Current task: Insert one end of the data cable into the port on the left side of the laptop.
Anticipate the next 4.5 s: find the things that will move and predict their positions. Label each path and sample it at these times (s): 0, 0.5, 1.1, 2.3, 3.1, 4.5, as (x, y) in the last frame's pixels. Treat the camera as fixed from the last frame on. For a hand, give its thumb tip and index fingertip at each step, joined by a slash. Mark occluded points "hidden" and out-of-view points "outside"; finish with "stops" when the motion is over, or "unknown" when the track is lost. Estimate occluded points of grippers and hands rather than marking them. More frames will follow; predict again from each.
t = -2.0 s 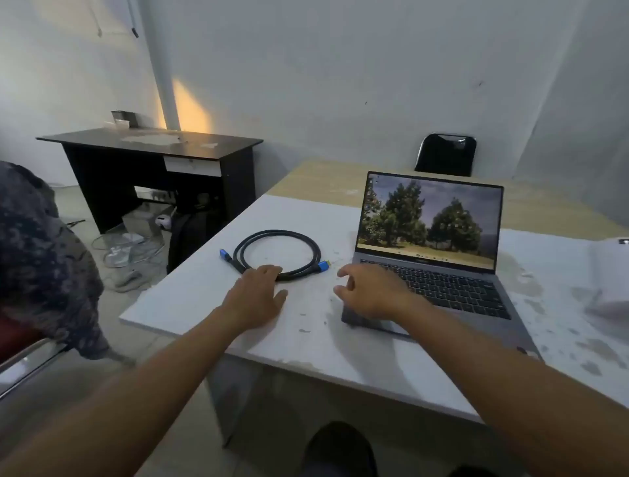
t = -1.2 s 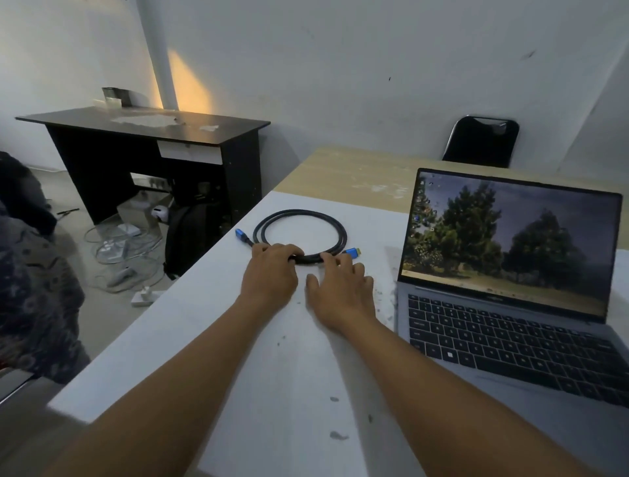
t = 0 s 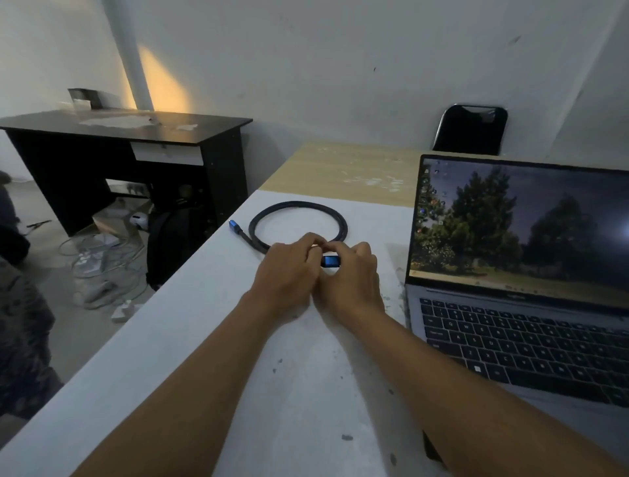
black cable with blue connectors: (299, 205) (292, 260) (303, 265) (308, 256) (304, 260) (315, 266)
left hand: (311, 246)/(324, 247) (371, 291)/(367, 276) (388, 323)/(389, 309) (396, 317)/(390, 304) (398, 317)/(389, 308) (398, 319)/(396, 306)
right hand: (314, 261)/(320, 246) (447, 312)/(431, 291) (397, 353)/(423, 293) (400, 345)/(418, 297) (400, 346)/(416, 300) (402, 343)/(417, 304)

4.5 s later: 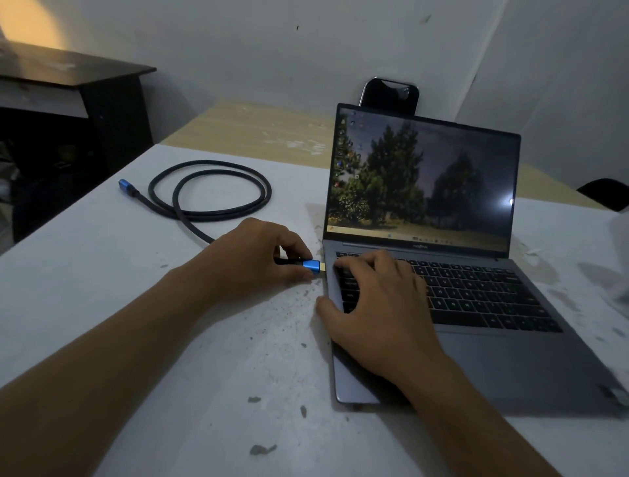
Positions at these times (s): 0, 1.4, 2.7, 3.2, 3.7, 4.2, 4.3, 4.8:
black cable with blue connectors: (218, 215) (212, 221) stops
left hand: (315, 273)/(314, 261) (326, 284)/(318, 268) (330, 288)/(325, 271) (330, 287)/(326, 271) (319, 284)/(322, 271) (325, 285)/(326, 273) (327, 284)/(326, 272) (331, 285)/(332, 270)
right hand: (318, 294)/(334, 256) (337, 320)/(342, 271) (334, 317)/(344, 266) (337, 316)/(344, 267) (338, 314)/(342, 271) stops

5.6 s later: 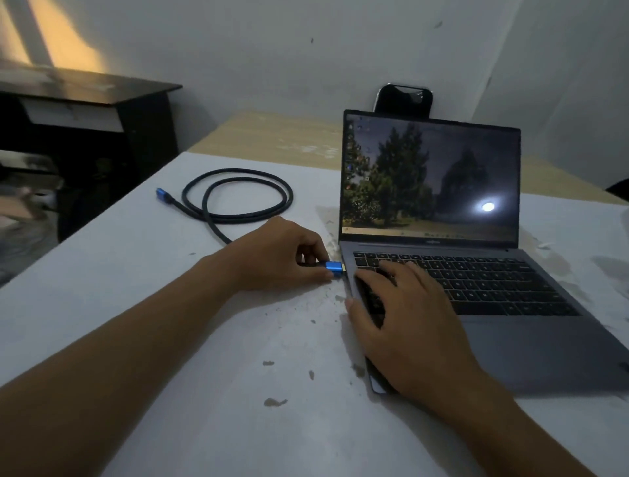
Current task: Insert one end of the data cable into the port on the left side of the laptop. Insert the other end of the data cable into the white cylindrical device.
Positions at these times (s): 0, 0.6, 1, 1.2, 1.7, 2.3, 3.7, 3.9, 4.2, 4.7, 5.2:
black cable with blue connectors: (244, 217) (253, 219) (253, 218) (254, 218) (256, 218) (257, 217) (237, 194) (239, 187) (257, 198) (254, 201) (282, 184)
left hand: (333, 275)/(329, 265) (339, 276)/(333, 264) (337, 274)/(336, 261) (337, 277)/(333, 263) (340, 275)/(336, 262) (340, 274)/(338, 262) (204, 194)/(203, 199) (202, 193)/(203, 197) (183, 183)/(188, 188) (150, 174)/(165, 176) (162, 194)/(158, 162)
right hand: (351, 299)/(358, 263) (362, 301)/(359, 270) (363, 301)/(358, 265) (363, 301)/(357, 267) (363, 299)/(355, 267) (367, 300)/(355, 269) (261, 188)/(261, 189) (277, 164)/(273, 138) (294, 156)/(305, 120) (266, 70)/(258, 54) (345, 36)/(344, 22)

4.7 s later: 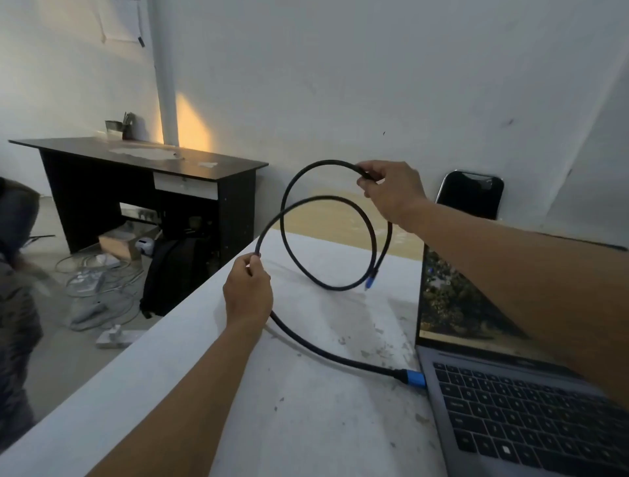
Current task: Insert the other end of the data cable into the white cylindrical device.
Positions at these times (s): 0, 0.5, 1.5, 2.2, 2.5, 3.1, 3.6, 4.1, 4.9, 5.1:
black cable with blue connectors: (334, 288) (360, 274) (394, 265) (398, 242) (435, 246) (597, 302) outside outside outside outside
left hand: (251, 256)/(262, 257) (256, 272)/(257, 244) (363, 261)/(361, 267) (392, 190)/(411, 192) outside outside outside outside outside outside
right hand: (361, 180)/(355, 167) (431, 153)/(431, 141) outside outside outside outside outside outside outside outside

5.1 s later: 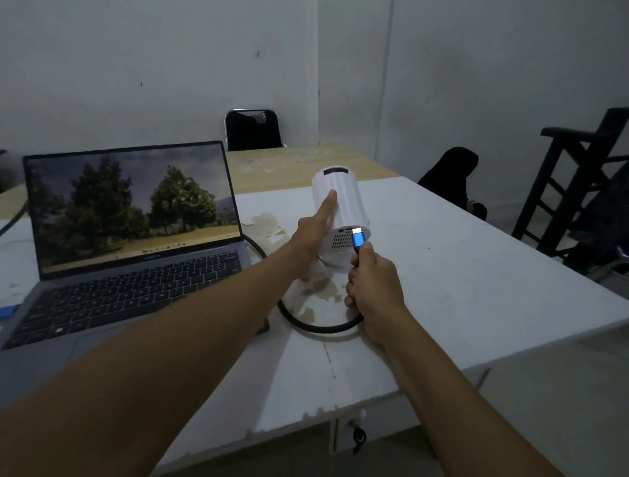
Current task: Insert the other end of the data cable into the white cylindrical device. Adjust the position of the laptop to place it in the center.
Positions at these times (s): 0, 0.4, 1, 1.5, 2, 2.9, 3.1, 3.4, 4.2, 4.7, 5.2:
black cable with blue connectors: (255, 247) (254, 245) (256, 245) (256, 246) (256, 246) (282, 292) (281, 288) (278, 213) (277, 205) stops
left hand: (343, 190)/(334, 223) (349, 195)/(349, 225) (346, 195)/(345, 222) (349, 202)/(351, 232) (357, 206)/(350, 236) (264, 257)/(255, 257) (270, 252)/(267, 253) (302, 245)/(298, 243) (217, 245)/(210, 225) (9, 353)/outside outside
right hand: (367, 242)/(347, 261) (364, 245)/(344, 263) (363, 247)/(342, 262) (363, 246)/(344, 261) (364, 241)/(344, 259) (345, 248)/(383, 220) (342, 242)/(373, 211) (345, 240)/(373, 204) (364, 222)/(386, 207) (209, 308)/(244, 270) (211, 327)/(253, 297)

